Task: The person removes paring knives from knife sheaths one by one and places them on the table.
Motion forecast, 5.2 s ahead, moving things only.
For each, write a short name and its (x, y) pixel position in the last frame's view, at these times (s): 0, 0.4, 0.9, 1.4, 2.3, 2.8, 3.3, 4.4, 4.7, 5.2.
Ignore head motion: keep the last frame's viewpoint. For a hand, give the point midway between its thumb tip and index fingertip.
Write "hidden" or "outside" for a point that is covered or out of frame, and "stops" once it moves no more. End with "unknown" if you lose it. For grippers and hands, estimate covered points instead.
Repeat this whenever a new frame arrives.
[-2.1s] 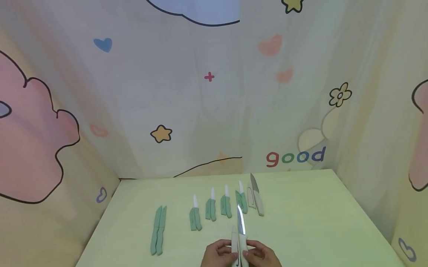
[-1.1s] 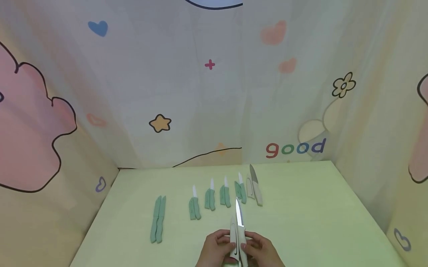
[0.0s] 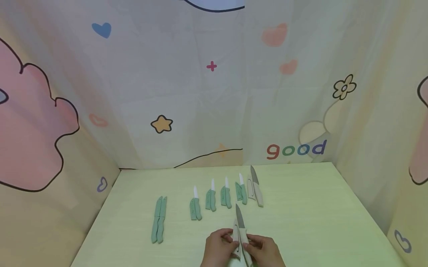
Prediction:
left hand: (237, 231) (237, 230) (237, 233) (238, 234) (198, 232) (180, 226) (170, 223) stops
right hand: (244, 234) (244, 231) (246, 231) (247, 231) (218, 227) (191, 226) (178, 218) (172, 222) (175, 222) (178, 222)

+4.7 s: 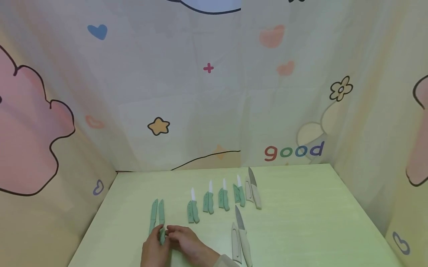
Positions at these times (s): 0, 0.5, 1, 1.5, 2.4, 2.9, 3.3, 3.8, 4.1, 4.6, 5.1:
green-handled white paring knife: (162, 229) (164, 228) (167, 228) (169, 228) (186, 234) (203, 236) (221, 239) (228, 239) (232, 239) (234, 244) (236, 243)
green knife sheath: (162, 211) (164, 211) (168, 211) (172, 210) (181, 212) (200, 213) (219, 217) (227, 216) (230, 217) (233, 221) (236, 221)
left hand: (169, 225) (168, 224) (166, 223) (169, 224) (193, 230) (209, 234) (224, 240) (232, 239) (232, 229) (232, 216) (235, 216)
right hand: (172, 225) (175, 225) (178, 223) (179, 224) (191, 228) (206, 231) (221, 236) (229, 236) (232, 237) (234, 241) (235, 241)

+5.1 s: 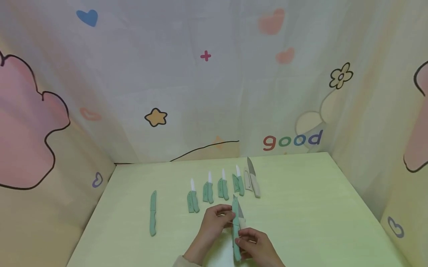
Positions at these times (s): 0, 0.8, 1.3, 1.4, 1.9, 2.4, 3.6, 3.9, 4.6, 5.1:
green-handled white paring knife: (236, 232) (235, 230) (235, 229) (235, 229) (235, 230) (235, 231) (233, 235) (233, 235) (232, 240) (231, 245)
green knife sheath: (235, 211) (235, 208) (233, 208) (233, 208) (232, 208) (233, 208) (231, 209) (231, 209) (227, 206) (224, 204)
left hand: (235, 206) (233, 203) (232, 203) (232, 203) (232, 203) (232, 204) (231, 204) (231, 204) (227, 202) (224, 199)
right hand: (235, 230) (234, 228) (235, 228) (235, 228) (236, 228) (235, 229) (233, 235) (233, 235) (232, 241) (233, 246)

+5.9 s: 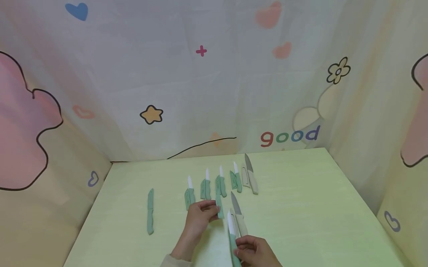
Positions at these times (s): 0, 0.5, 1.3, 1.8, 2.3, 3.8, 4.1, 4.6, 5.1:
green-handled white paring knife: (233, 239) (236, 232) (240, 226) (239, 226) (239, 226) (255, 218) (257, 217) stops
green knife sheath: (219, 204) (225, 217) (231, 226) (233, 231) (232, 232) (248, 222) (251, 221) (253, 217) (254, 216)
left hand: (220, 200) (226, 212) (231, 220) (232, 224) (233, 226) (246, 214) (249, 212) (252, 215) (251, 218)
right hand: (233, 240) (236, 232) (239, 224) (239, 224) (237, 226) (254, 220) (256, 219) stops

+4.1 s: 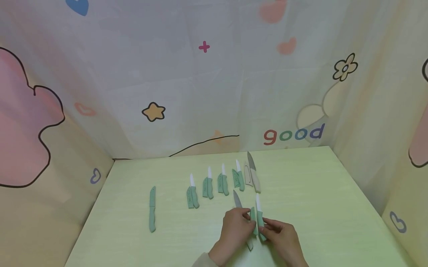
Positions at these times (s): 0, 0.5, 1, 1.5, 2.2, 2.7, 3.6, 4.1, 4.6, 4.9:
left hand: (251, 211) (255, 214) (254, 217) (256, 218) (252, 213) (251, 210) (231, 216) (211, 218) (193, 218) (179, 216)
right hand: (258, 218) (260, 218) (261, 218) (262, 217) (262, 215) (257, 213) (229, 219) (210, 219) (196, 218) (188, 216)

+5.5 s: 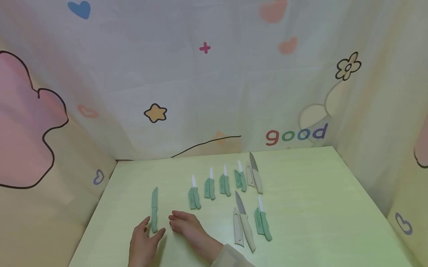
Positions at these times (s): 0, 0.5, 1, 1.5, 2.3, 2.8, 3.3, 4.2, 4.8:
green paring knife with green sheath: (154, 209) (154, 209) (154, 209) (154, 211) (166, 213) (173, 212) (181, 213) (201, 215) (210, 216)
left hand: (161, 217) (158, 216) (155, 214) (159, 216) (173, 217) (179, 217) (186, 218) (203, 220) (212, 221)
right hand: (176, 212) (164, 215) (164, 216) (166, 214) (173, 214) (178, 214) (186, 215) (204, 217) (212, 218)

